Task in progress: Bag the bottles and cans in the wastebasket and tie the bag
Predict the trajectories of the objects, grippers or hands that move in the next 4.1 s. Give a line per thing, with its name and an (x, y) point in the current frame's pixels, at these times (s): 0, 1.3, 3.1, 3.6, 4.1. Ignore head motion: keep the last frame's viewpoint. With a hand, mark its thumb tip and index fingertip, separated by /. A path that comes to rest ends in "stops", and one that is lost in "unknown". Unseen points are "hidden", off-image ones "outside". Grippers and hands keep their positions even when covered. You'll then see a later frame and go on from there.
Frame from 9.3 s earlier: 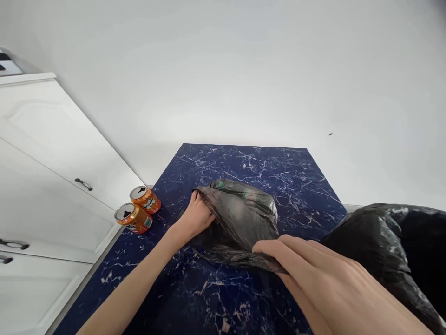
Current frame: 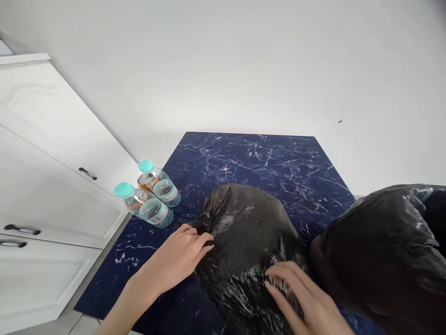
black plastic bag: (247, 251) (231, 259) (218, 252) (232, 243) (219, 233)
left hand: (214, 244)/(216, 242) (220, 234)/(223, 208) (140, 257)/(151, 266) (194, 210)/(186, 183) (243, 246)/(251, 218)

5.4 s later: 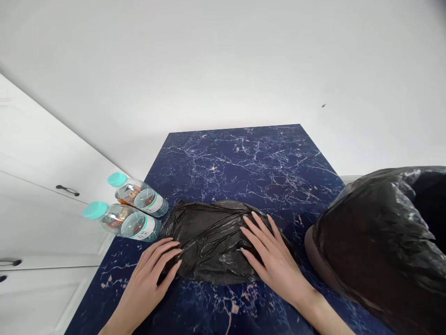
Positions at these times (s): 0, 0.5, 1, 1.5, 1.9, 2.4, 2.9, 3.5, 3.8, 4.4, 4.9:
black plastic bag: (215, 242) (231, 247) (248, 247) (250, 238) (260, 244) (264, 241) (262, 225) (284, 187) (285, 189) (307, 182) (305, 185)
left hand: (176, 263)/(182, 252) (194, 299)/(204, 301) unknown
right hand: (245, 252)/(238, 228) (215, 304)/(200, 281) (269, 256)/(254, 246) (280, 256)/(277, 245) (281, 278)/(283, 264) (236, 270)/(242, 240) (242, 244)/(247, 220) (264, 191)/(277, 181) (241, 202)/(254, 187) (267, 193)/(279, 183) (246, 252)/(248, 225)

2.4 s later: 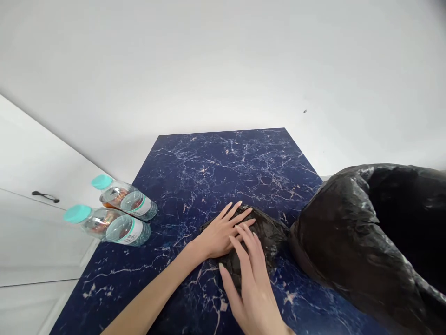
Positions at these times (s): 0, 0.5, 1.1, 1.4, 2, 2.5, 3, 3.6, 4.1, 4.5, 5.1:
black plastic bag: (252, 240) (250, 225) (270, 188) (270, 189) (290, 182) stops
left hand: (246, 239)/(257, 219) (216, 205)/(223, 196) (207, 197)/(212, 198) (208, 198)/(213, 200) (211, 200)/(215, 203) (210, 210)/(214, 212) (196, 228)/(200, 226) (196, 251)/(201, 252) (199, 258)/(204, 257) (205, 262)/(206, 252) (214, 272)/(218, 256)
right hand: (224, 269)/(230, 239) (231, 244)/(236, 220) (252, 192)/(264, 182) (231, 203)/(242, 188) (255, 194)/(266, 184) (235, 252)/(237, 226) (235, 259)/(236, 231) (235, 263)/(234, 234) (235, 265)/(235, 236) (236, 265)/(236, 236) (235, 259)/(235, 234)

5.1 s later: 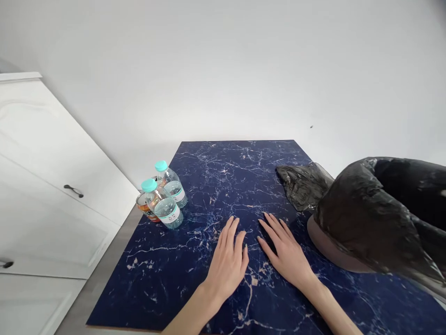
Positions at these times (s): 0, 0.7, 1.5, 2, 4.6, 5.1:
clear bottle with teal cap: (164, 207) (164, 207) (164, 207) (164, 207) (236, 176) (238, 191)
wastebasket with black liner: (382, 219) (382, 219) (404, 214) (347, 223) hidden hidden
left hand: (244, 247)/(247, 233) (241, 248)/(246, 236) (239, 241)/(243, 229) (237, 240)/(241, 229) (265, 149)/(267, 107) (267, 166)/(267, 149)
right hand: (261, 240)/(259, 219) (261, 237)/(259, 218) (417, 243)/(420, 212) (375, 249)/(362, 245) unknown

